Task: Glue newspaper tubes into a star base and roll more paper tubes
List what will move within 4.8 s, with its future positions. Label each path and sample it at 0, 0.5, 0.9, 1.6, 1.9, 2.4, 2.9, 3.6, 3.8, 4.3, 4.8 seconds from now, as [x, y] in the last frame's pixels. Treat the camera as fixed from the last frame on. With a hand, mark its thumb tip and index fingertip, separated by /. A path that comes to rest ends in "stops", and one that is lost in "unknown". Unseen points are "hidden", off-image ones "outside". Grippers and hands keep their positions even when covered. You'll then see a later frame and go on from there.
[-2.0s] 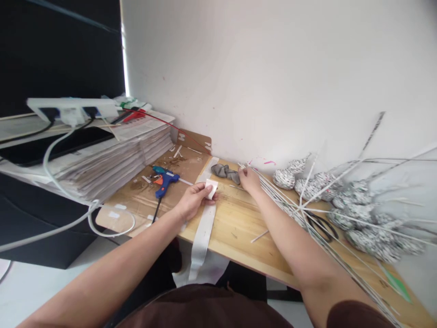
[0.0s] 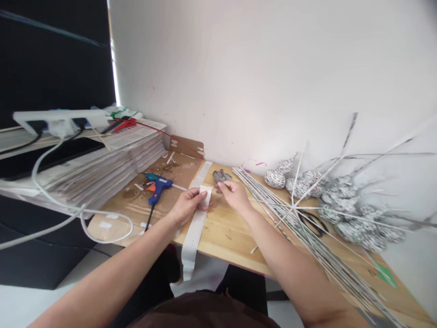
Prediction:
white newspaper strip: [195, 228] [200, 231] [201, 231] [201, 233] stops
left hand: [208, 193]/[210, 195] [218, 201]/[217, 202] [215, 201]/[217, 204] [217, 204]/[218, 207] [216, 204]/[217, 207] [215, 206]/[216, 209] [214, 206]/[216, 210] [214, 206]/[216, 212] [215, 206]/[216, 213] [214, 205]/[216, 210] [216, 208]/[216, 212]
right hand: [219, 183]/[215, 186] [218, 196]/[212, 201] [219, 199]/[216, 205] [215, 202]/[211, 205] [215, 202]/[211, 204] [214, 202]/[211, 204] [212, 207]/[214, 206] stops

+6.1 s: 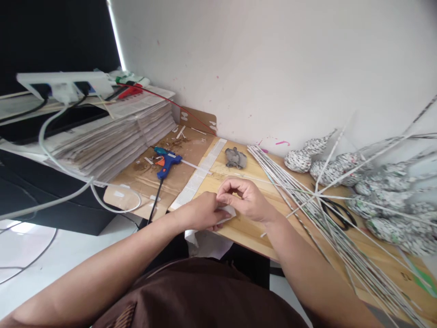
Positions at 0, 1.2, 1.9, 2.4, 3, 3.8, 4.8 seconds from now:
white newspaper strip: [213, 224] [207, 211] [207, 211] stops
left hand: [229, 215]/[225, 220] [226, 185]/[226, 186] [228, 183]/[228, 186] [228, 184]/[229, 185] [229, 186]/[228, 187] [228, 186]/[227, 190] [229, 186]/[227, 191]
right hand: [220, 196]/[221, 198] [227, 179]/[228, 189] [227, 184]/[222, 183] [228, 182]/[223, 182] [226, 180]/[226, 183] [240, 168]/[233, 171] [236, 157]/[235, 159]

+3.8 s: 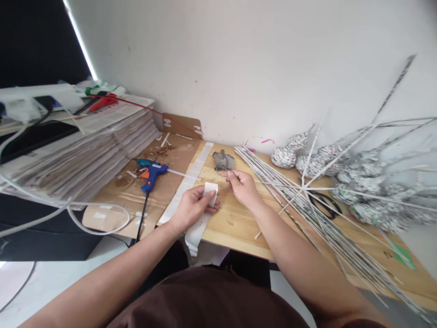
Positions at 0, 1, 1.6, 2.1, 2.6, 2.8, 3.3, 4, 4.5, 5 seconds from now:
right hand: [228, 172]/[222, 175] [224, 160]/[223, 162] [220, 178]/[219, 186] [218, 189]/[213, 191] [217, 188]/[214, 189] [216, 187]/[215, 191] [215, 187]/[220, 194] [218, 187]/[214, 191] [217, 186]/[217, 190] [214, 184]/[220, 190]

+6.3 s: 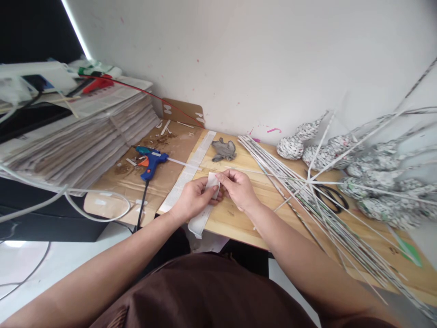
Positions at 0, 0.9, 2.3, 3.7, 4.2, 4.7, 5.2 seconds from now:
white newspaper strip: [203, 212] [203, 213] [203, 213] [206, 212] [210, 212] [211, 212] [213, 214]
left hand: [222, 187]/[221, 189] [222, 185]/[223, 188] [221, 189]/[221, 189] [226, 189]/[225, 189] [228, 187]/[228, 191] [230, 189]/[227, 190] [230, 191]/[229, 192]

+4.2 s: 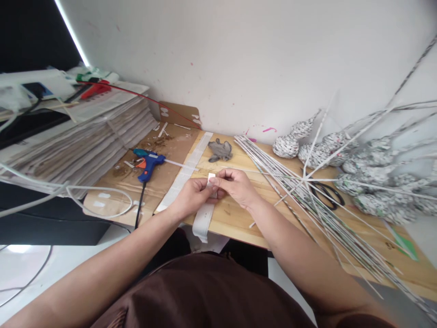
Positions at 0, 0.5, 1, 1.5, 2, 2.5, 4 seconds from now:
left hand: [222, 186]/[224, 190] [224, 188]/[223, 190] [224, 190]/[225, 191] [227, 193]/[226, 197] [225, 191]/[225, 195] [225, 192]/[226, 195] [226, 195]/[228, 199]

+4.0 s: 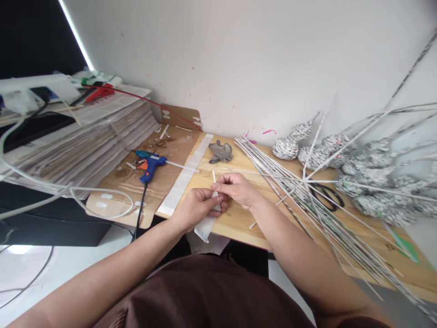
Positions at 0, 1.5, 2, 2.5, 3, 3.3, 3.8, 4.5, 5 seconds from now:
white newspaper strip: [211, 214] [216, 203] [218, 201] [217, 197] [219, 195] [219, 194] [221, 191] [222, 189] [220, 185]
right hand: [210, 187]/[219, 189] [212, 183]/[221, 187] [214, 182]/[218, 188] [213, 184]/[219, 189] [216, 180]/[218, 185] stops

